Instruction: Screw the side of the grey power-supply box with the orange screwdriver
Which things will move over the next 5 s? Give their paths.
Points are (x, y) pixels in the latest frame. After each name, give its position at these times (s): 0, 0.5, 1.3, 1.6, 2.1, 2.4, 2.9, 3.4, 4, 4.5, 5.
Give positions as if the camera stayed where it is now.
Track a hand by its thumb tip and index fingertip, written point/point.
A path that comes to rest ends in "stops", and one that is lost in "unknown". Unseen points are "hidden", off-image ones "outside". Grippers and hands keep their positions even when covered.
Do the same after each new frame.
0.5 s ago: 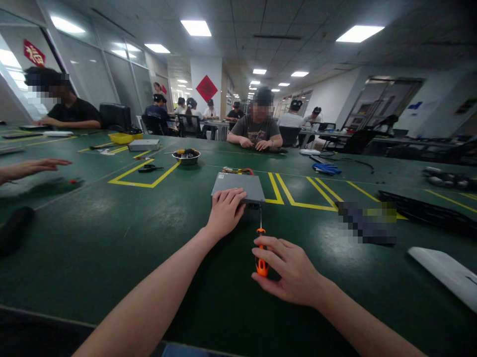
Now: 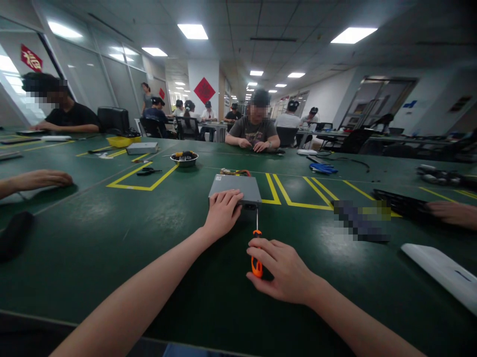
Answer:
orange and black screwdriver: (257, 250) (250, 250) stops
right hand: (251, 276)/(247, 256) (249, 276)/(242, 261) (248, 276)/(239, 254) (243, 281)/(244, 255) (242, 277)/(239, 257) (246, 271)/(238, 256) (246, 274)/(244, 257) (244, 278)/(243, 256) (244, 276)/(238, 257) (244, 277)/(241, 258) (243, 279)/(243, 258)

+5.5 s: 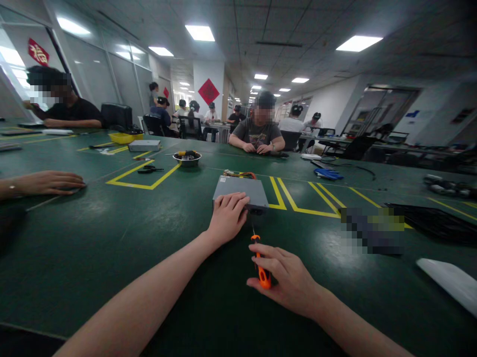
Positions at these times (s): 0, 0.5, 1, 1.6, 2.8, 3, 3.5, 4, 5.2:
orange and black screwdriver: (259, 257) (255, 257) (255, 258) (251, 259) (260, 269) (267, 263) (262, 269) (260, 264) (258, 253)
right hand: (253, 284)/(255, 263) (258, 276)/(246, 262) (258, 278)/(244, 264) (256, 282)/(242, 267) (260, 294)/(250, 283) (267, 286)/(257, 270) (264, 293)/(253, 282) (260, 285)/(250, 273) (260, 275)/(250, 260)

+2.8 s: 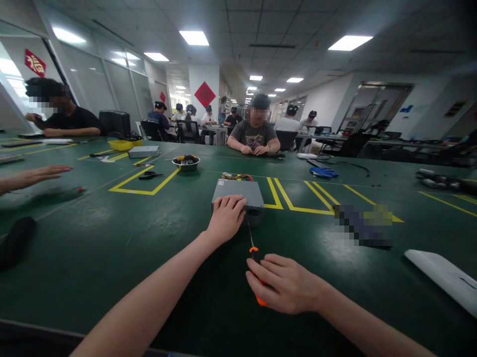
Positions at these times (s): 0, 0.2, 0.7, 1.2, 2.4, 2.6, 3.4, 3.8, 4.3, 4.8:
orange and black screwdriver: (256, 266) (262, 260) (258, 265) (256, 261) (254, 252) (258, 248) (253, 251) (250, 251) (254, 249) (252, 252)
left hand: (243, 213)/(248, 204) (242, 213)/(247, 203) (243, 213)/(247, 203) (242, 212)/(246, 203) (242, 213)/(246, 203) (243, 213)/(247, 203) (246, 219)/(249, 215) (247, 218)/(247, 218) (243, 215)/(249, 202) (244, 212)/(249, 203)
right hand: (257, 289)/(247, 279) (263, 281)/(253, 267) (260, 288)/(250, 278) (256, 280)/(247, 270) (256, 272)/(247, 258) (259, 264)/(250, 252) (249, 278)/(248, 253) (253, 279)/(242, 260) (258, 276)/(246, 259) (253, 280)/(248, 262)

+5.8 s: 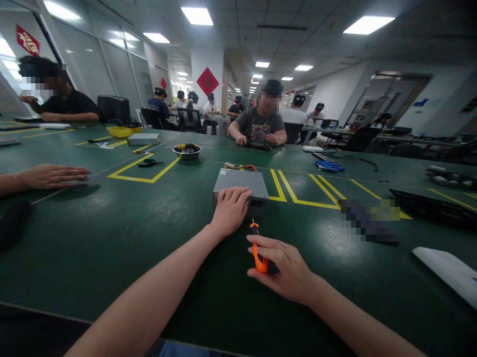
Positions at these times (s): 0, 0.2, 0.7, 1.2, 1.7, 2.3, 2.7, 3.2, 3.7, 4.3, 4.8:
orange and black screwdriver: (258, 244) (255, 244) (255, 244) (256, 244) (260, 243) (277, 241) (278, 240) (281, 241) (278, 244) (276, 247) (274, 248)
right hand: (253, 275)/(254, 254) (255, 272)/(246, 253) (255, 272)/(249, 254) (254, 270)/(250, 252) (256, 270)/(253, 248) (277, 257)/(269, 244) (278, 255)/(268, 243) (281, 250)/(276, 243) (277, 253)/(276, 244) (271, 237)/(272, 239) (271, 237)/(268, 240)

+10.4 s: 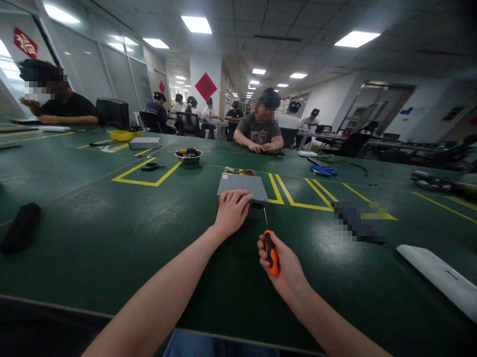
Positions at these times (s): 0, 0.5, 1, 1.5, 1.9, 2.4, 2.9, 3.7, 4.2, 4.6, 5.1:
orange and black screwdriver: (270, 247) (274, 245) (259, 247) (257, 245) (254, 244) stops
left hand: (247, 205)/(252, 198) (247, 205)/(252, 196) (247, 205)/(252, 196) (247, 205)/(252, 196) (248, 210)/(254, 202) (249, 210)/(253, 211) (245, 207)/(253, 193) (246, 205)/(252, 197) (244, 205)/(252, 197) (233, 191)/(239, 188) (253, 204)/(254, 200)
right hand: (268, 233)/(262, 237) (271, 232)/(265, 235) (259, 234)/(250, 240) (252, 230)/(253, 236) (255, 231)/(246, 232) (254, 229)/(246, 231) (253, 231)/(247, 233) (252, 231)/(243, 233) (251, 229)/(247, 233) (249, 228)/(249, 235) (254, 225)/(248, 223)

